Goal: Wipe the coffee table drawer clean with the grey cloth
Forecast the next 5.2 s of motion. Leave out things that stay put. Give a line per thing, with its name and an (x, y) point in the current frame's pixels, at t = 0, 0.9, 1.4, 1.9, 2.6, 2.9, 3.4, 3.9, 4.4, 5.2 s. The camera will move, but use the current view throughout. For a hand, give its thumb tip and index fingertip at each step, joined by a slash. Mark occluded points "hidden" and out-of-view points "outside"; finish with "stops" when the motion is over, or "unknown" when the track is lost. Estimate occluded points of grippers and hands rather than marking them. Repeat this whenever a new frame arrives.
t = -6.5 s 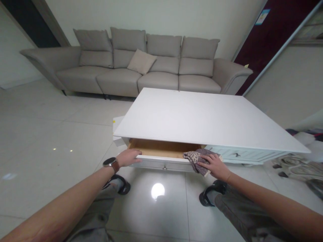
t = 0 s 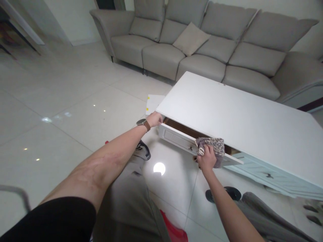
grey patterned cloth: (212, 149) (171, 135) (181, 145) (191, 154) (166, 138) (186, 148) (227, 168) (202, 148) (188, 134) (242, 160)
right hand: (201, 153)/(202, 145) (161, 138)/(159, 138) unknown

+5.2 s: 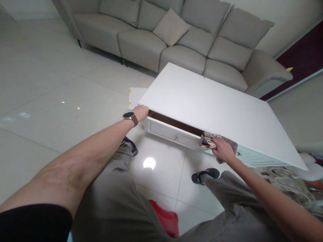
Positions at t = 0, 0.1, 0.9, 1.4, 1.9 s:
grey patterned cloth: (219, 144) (217, 143) (173, 129) (196, 139) (212, 145)
left hand: (146, 114)/(146, 114) (146, 114)/(146, 114) (147, 121)/(145, 115) stops
right hand: (214, 147)/(211, 144) (210, 145)/(208, 142) (167, 131)/(168, 125) (192, 144)/(191, 134) (204, 147)/(204, 138)

